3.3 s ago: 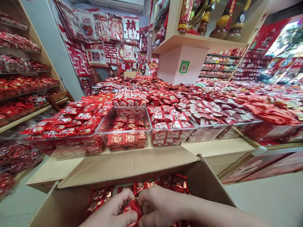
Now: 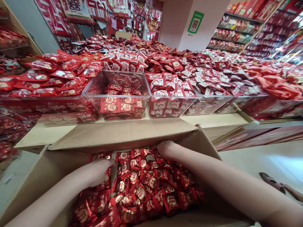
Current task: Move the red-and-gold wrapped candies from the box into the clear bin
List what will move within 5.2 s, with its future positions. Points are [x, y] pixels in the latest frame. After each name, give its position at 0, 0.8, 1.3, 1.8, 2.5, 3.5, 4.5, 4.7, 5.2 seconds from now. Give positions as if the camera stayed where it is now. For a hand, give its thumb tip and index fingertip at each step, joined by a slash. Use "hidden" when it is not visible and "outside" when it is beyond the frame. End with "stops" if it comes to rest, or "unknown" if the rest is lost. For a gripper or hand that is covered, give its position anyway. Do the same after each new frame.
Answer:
stack of red-and-gold wrapped candies: hidden hidden hidden [126, 170] [126, 159] [113, 141] [96, 95] [95, 95] [91, 96]
left hand: [105, 176]/[115, 166] [116, 177]/[120, 171] [120, 172]/[122, 168] unknown
right hand: [165, 159]/[160, 153] [160, 182]/[151, 170] [146, 159]/[145, 151] [130, 178]/[127, 168] [129, 165]/[119, 161] [122, 138]/[117, 132] [99, 100]/[100, 101] [101, 102]/[101, 104] [100, 104]/[97, 104]

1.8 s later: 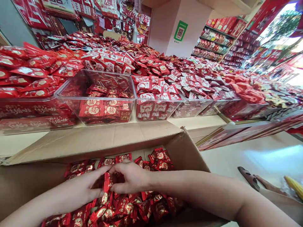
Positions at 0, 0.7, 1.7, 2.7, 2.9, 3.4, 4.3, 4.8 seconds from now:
stack of red-and-gold wrapped candies: [108, 182] [105, 170] [87, 152] [73, 99] [71, 98] [65, 99] hidden hidden
right hand: [112, 190]/[110, 178] [108, 178]/[96, 174] [97, 148]/[93, 141] [76, 103]/[78, 104] [79, 106]/[79, 108] [78, 108]/[72, 108] [77, 119]/[85, 114] [62, 90]/[70, 92]

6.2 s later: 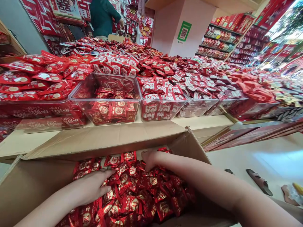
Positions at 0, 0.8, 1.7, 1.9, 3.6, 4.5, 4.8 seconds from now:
left hand: [108, 185]/[114, 170] [107, 186]/[115, 170] [104, 183]/[114, 169] [105, 183]/[114, 169] [111, 187]/[118, 177] [106, 101]/[105, 100] [100, 103]/[99, 102]
right hand: [149, 176]/[144, 162] [133, 191]/[137, 180] [139, 192]/[139, 193] [137, 209]/[133, 197] [109, 104]/[103, 106] [108, 109]/[103, 109] [105, 114]/[103, 111]

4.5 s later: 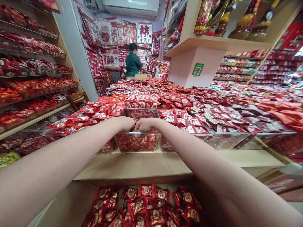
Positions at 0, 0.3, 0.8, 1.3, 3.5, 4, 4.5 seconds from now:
small bunch of red-and-gold wrapped candies: hidden hidden hidden hidden [166, 222] outside [144, 224]
left hand: [135, 129]/[134, 129] [130, 131]/[129, 130] [132, 129]/[132, 128] [130, 131]/[129, 130] outside outside [147, 226]/outside
right hand: [137, 138]/[133, 137] [134, 143]/[132, 139] [130, 142]/[130, 139] [142, 133]/[140, 133] [165, 217]/[168, 213] outside outside

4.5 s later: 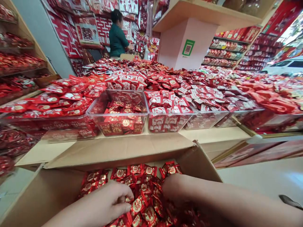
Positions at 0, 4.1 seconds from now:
small bunch of red-and-gold wrapped candies: [127, 198] [119, 107]
left hand: [130, 200]/[133, 200] [117, 112]/[117, 112]
right hand: [178, 208]/[180, 204] [129, 111]/[128, 111]

